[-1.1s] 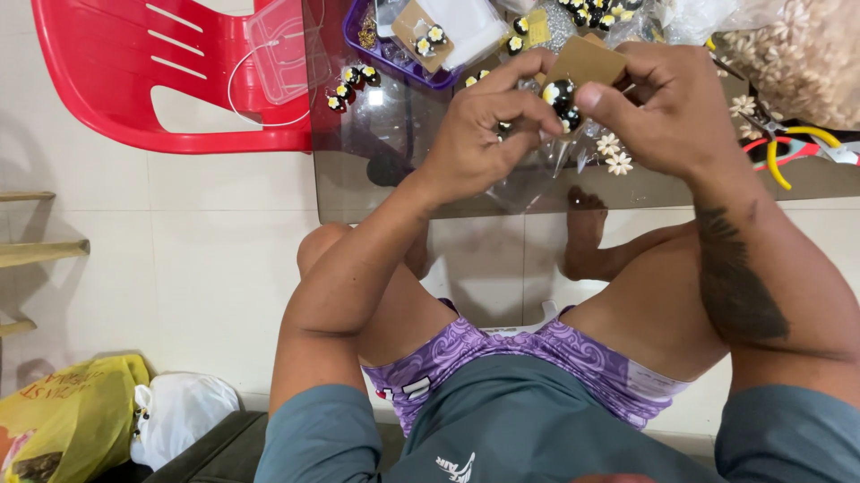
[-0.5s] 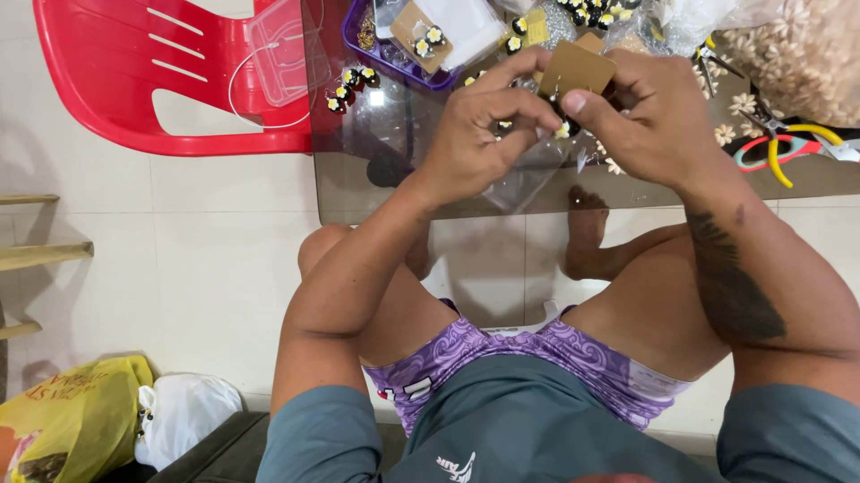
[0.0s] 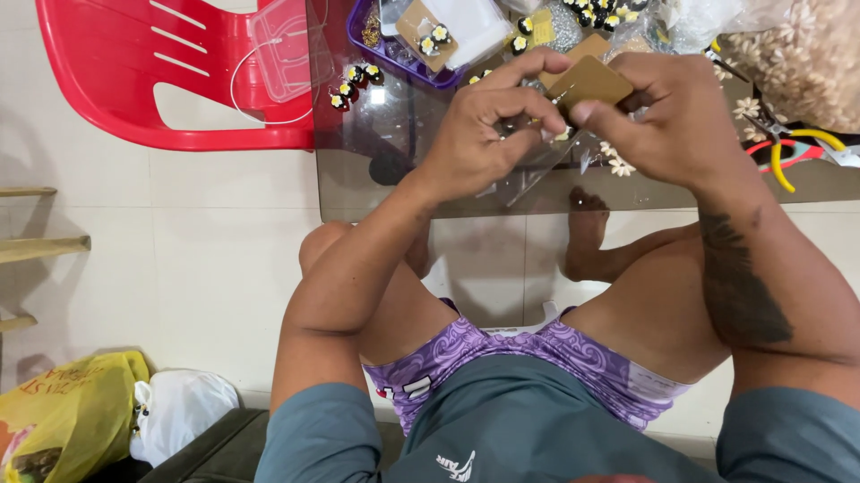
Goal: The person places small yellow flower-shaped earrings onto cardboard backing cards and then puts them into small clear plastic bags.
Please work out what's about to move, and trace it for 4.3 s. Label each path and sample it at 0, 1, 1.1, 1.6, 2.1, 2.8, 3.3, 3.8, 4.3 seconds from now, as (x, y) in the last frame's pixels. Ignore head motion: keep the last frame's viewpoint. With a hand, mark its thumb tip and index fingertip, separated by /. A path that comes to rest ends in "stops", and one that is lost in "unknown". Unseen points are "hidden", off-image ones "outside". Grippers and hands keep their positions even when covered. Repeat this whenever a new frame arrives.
brown cardboard earring card: (589, 85) (582, 95) (578, 93) (576, 104) (567, 107) (582, 91) (584, 80) (572, 116) (459, 158)
small clear plastic bag: (535, 161) (550, 138) (551, 136) (556, 135) (562, 136) (570, 128) (568, 127) (464, 118) (419, 124)
black bead earring with yellow flower: (562, 131) (549, 126) (547, 124) (550, 135) (550, 147) (550, 161) (539, 151) (442, 145) (416, 136)
left hand: (538, 125)/(562, 128) (553, 104)/(562, 94) (552, 98)/(562, 91) (557, 103)/(568, 90) (570, 121)/(555, 137) (568, 154)/(585, 113) (552, 135)/(565, 132) (450, 126)/(463, 116) (424, 150)/(429, 104)
right hand: (581, 105)/(605, 116) (595, 91)/(598, 107) (594, 89)/(599, 93) (601, 94)/(604, 106) (601, 85)/(606, 101) (638, 59)/(634, 73) (632, 48)/(627, 58) (605, 82)/(604, 100) (475, 128)/(487, 137)

